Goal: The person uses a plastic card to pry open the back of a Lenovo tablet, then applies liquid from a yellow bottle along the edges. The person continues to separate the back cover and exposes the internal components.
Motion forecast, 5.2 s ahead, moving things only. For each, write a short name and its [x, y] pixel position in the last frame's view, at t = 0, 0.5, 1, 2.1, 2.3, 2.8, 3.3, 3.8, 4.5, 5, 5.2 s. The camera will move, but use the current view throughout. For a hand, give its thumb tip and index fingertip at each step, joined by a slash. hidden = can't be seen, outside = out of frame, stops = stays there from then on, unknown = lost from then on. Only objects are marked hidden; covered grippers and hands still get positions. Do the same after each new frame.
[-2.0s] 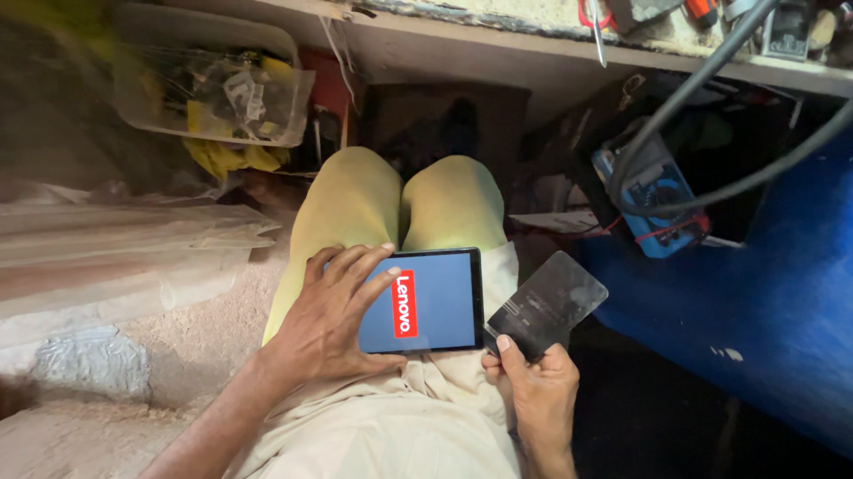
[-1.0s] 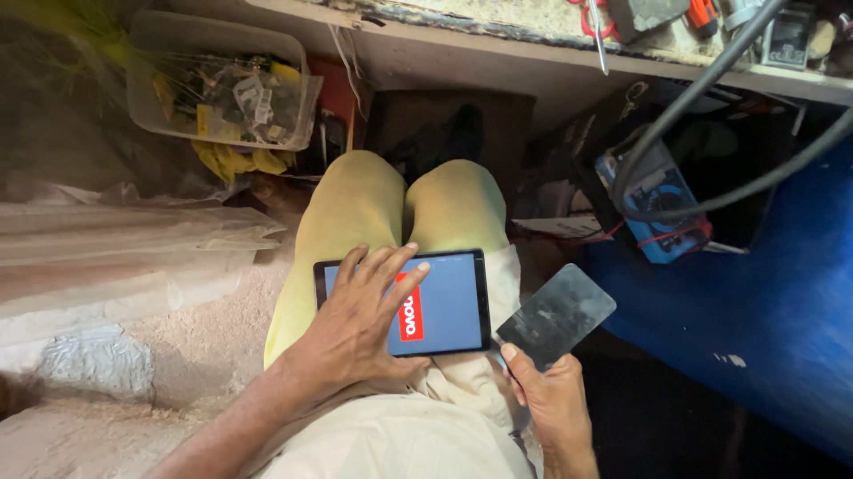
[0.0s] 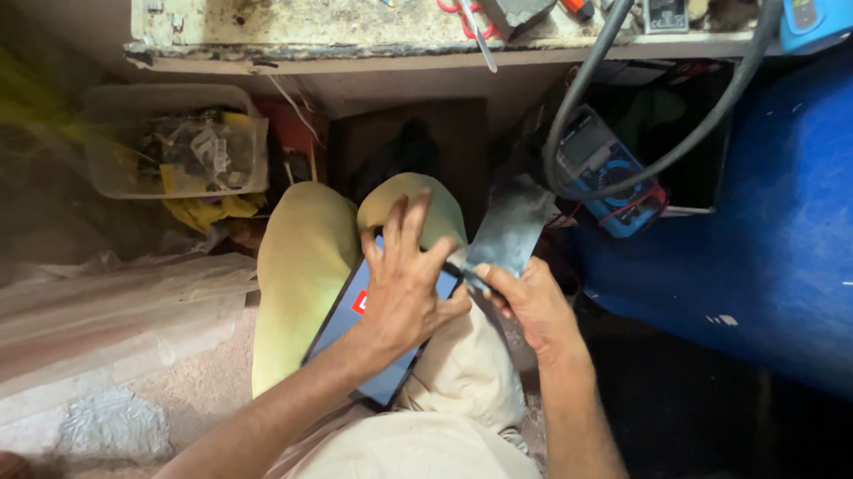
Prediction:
black Lenovo tablet: [382, 319] [379, 326] [377, 322] [374, 327] [375, 327] [375, 331] [388, 330] [399, 332] [403, 341] [411, 340] [413, 340]
dark plastic card: [509, 234] [495, 225] [490, 231] [490, 256] [484, 261] [482, 248] [487, 251] [448, 228] [428, 214] [426, 213] [421, 223]
left hand: [466, 292]/[453, 249] [446, 287]/[432, 254] [440, 286]/[431, 256] [443, 308]/[430, 270] [445, 312]/[431, 272] [446, 321]/[431, 269] [441, 356]/[370, 249] [446, 371]/[392, 259] [447, 385]/[409, 269] [444, 398]/[415, 295] [440, 400]/[423, 299]
right hand: [482, 269]/[486, 278] [464, 261]/[465, 270] [457, 267]/[458, 279] [452, 296]/[464, 316] [444, 297]/[458, 328] [445, 288]/[450, 306] [474, 282]/[467, 279] [449, 259]/[439, 254] [434, 244]/[429, 240] [436, 241]/[431, 236] [437, 250]/[431, 247]

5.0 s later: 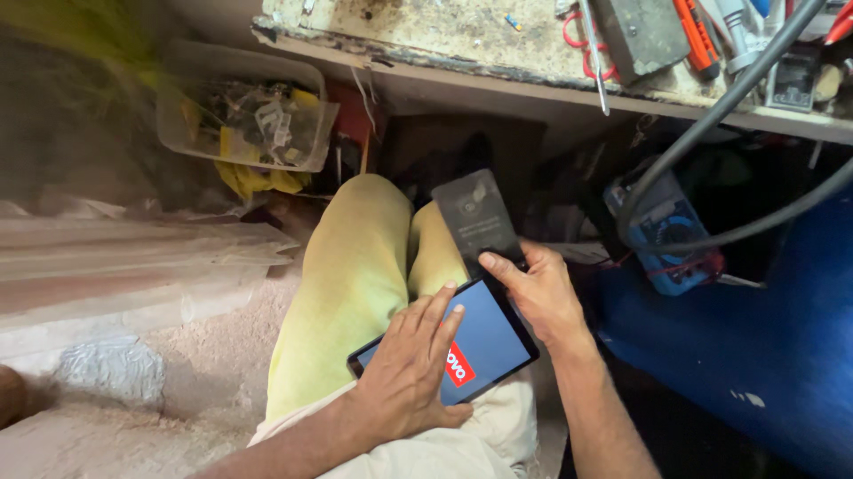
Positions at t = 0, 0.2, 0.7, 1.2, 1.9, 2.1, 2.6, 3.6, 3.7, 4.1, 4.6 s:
dark plastic card: [478, 228] [471, 236] [473, 258] [532, 299] [490, 266] [480, 256] [468, 235] [486, 242] [479, 239] [478, 239] [528, 306]
left hand: [465, 414]/[455, 307] [461, 416]/[462, 313] [414, 418]/[419, 315] [372, 353]/[373, 253] [406, 317]/[412, 247] [407, 317]/[414, 248] [407, 321]/[413, 249] [411, 325]/[418, 252] [411, 326]/[417, 254] [412, 328]/[416, 254] [423, 353]/[449, 277]
right hand: [484, 258]/[478, 251] [483, 266]/[475, 262] [482, 291]/[476, 291] [504, 335]/[498, 332] [477, 305]/[476, 307] [468, 291]/[465, 292] [455, 268]/[454, 271] [464, 279]/[460, 279] [460, 273]/[457, 277] [459, 274]/[454, 272] [510, 338]/[509, 347]

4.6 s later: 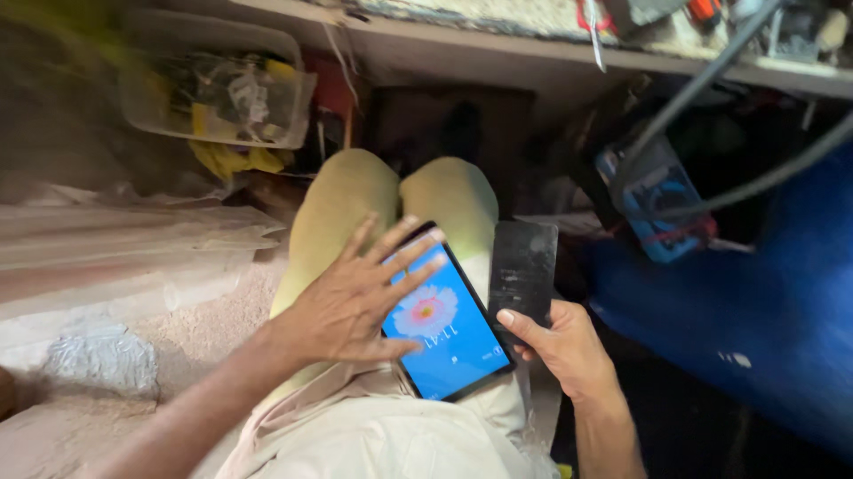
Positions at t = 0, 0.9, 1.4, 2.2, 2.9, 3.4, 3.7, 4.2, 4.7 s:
black Lenovo tablet: [435, 314] [430, 301] [439, 271] [430, 296] [441, 356] [445, 367] stops
dark plastic card: [522, 283] [548, 300] [553, 239] [563, 230] [551, 264] [550, 278] [550, 293] [569, 298] [524, 306]
left hand: [419, 334]/[442, 255] [397, 355]/[497, 313] [425, 343]/[484, 231] [412, 374]/[464, 238] [446, 439]/[471, 280] [453, 453]/[492, 289] [492, 425]/[485, 311] [488, 395]/[487, 309] [501, 400]/[495, 312]
right hand: [506, 316]/[505, 324] [525, 327]/[515, 319] [534, 245]/[524, 232] [527, 260]/[512, 251] [514, 301]/[499, 283] [514, 317]/[504, 299] [513, 339]/[501, 321] [546, 340]/[582, 277] [511, 358]/[504, 331]

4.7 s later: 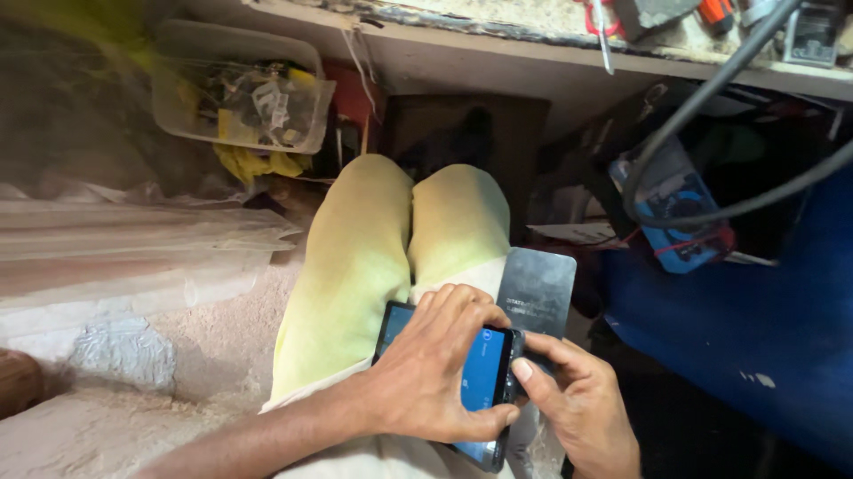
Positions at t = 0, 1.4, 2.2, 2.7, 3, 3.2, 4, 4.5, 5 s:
black Lenovo tablet: [443, 381] [443, 384] [447, 385] [444, 386] [445, 381] [439, 372] [440, 372] [444, 351] [445, 345]
dark plastic card: [533, 317] [542, 323] [538, 322] [555, 301] [553, 279] [532, 264] [543, 254] [515, 333] [528, 317]
left hand: [503, 414]/[500, 323] [507, 424]/[504, 325] [501, 421]/[508, 325] [496, 412]/[506, 295] [487, 406]/[497, 286] [473, 397]/[480, 273] [461, 393]/[479, 274] [484, 362]/[488, 259] [480, 412]/[494, 258]
right hand: [517, 370]/[511, 342] [529, 375]/[521, 345] [521, 373]/[515, 346] [515, 359]/[520, 332] [514, 332]/[518, 319] [506, 313]/[509, 299] [511, 303]/[516, 297] [481, 405]/[482, 350] [483, 381]/[499, 326]

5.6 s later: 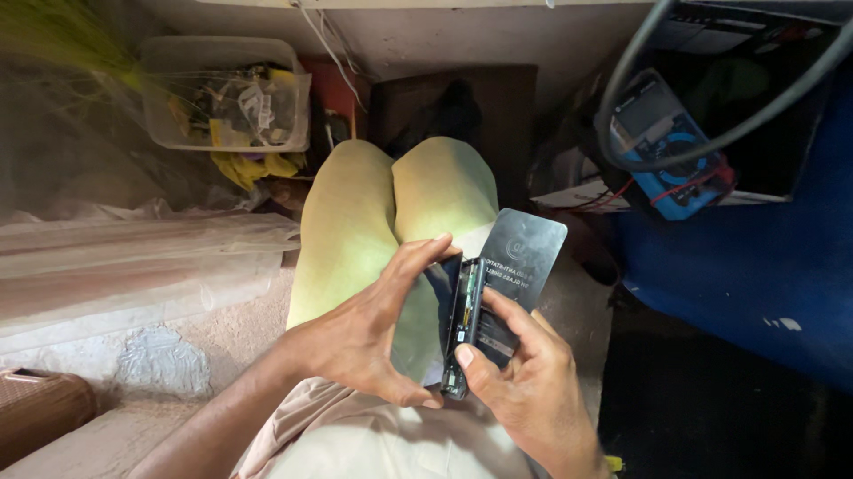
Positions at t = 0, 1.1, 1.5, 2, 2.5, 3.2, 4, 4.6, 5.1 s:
black Lenovo tablet: [418, 322] [417, 302] [414, 284] [393, 271] [402, 279] [414, 281] [401, 284] [402, 288] [407, 281]
dark plastic card: [513, 282] [520, 247] [517, 228] [576, 235] outside outside stops
left hand: [432, 409]/[440, 232] [431, 391]/[430, 196] [436, 369]/[443, 178] [462, 346]/[502, 218] [457, 355]/[518, 253] [463, 361]/[506, 242] [360, 328]/[347, 205] stops
right hand: [463, 352]/[476, 295] [466, 324]/[477, 263] [476, 313]/[486, 253] [560, 273]/[560, 240] outside [481, 354]/[498, 239] [461, 349]/[475, 236] [456, 353]/[477, 241] [477, 350]/[483, 223]

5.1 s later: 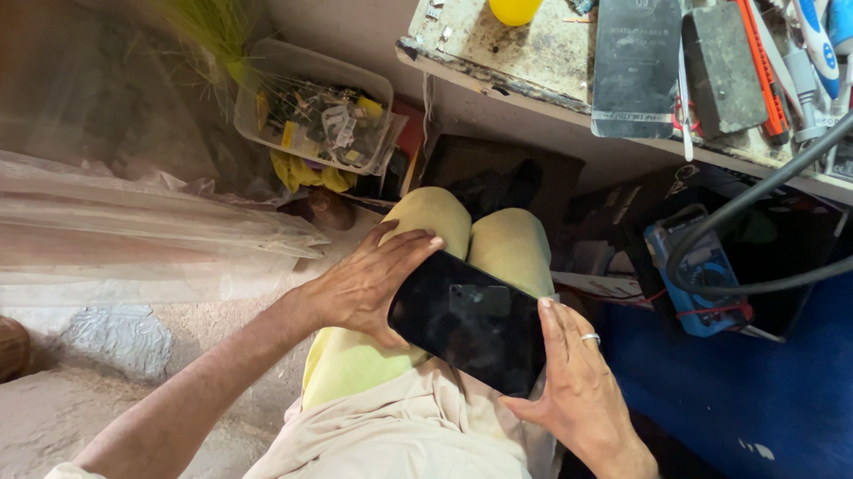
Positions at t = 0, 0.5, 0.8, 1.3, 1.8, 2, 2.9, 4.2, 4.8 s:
black Lenovo tablet: [465, 323] [465, 324] [477, 323] [472, 313] [463, 305] [462, 306] [456, 312] [435, 315] [436, 319]
yellow bottle with black nozzle: [514, 9] [514, 9] [514, 9] [514, 9] [514, 9] [514, 9] [514, 9] [569, 404] [573, 408]
left hand: [405, 353]/[438, 240] [406, 351]/[441, 240] [409, 330]/[419, 212] [453, 353]/[429, 301] [475, 371]/[423, 252] [456, 372]/[424, 254] [437, 373]/[449, 266] [429, 382]/[432, 278] [429, 382]/[432, 279]
right hand: [506, 401]/[547, 292] [504, 400]/[547, 294] [497, 405]/[563, 316] [437, 401]/[536, 348] [465, 419]/[491, 363] [456, 423]/[480, 357] [510, 5]/outside [550, 408]/[582, 376] [555, 409]/[586, 376]

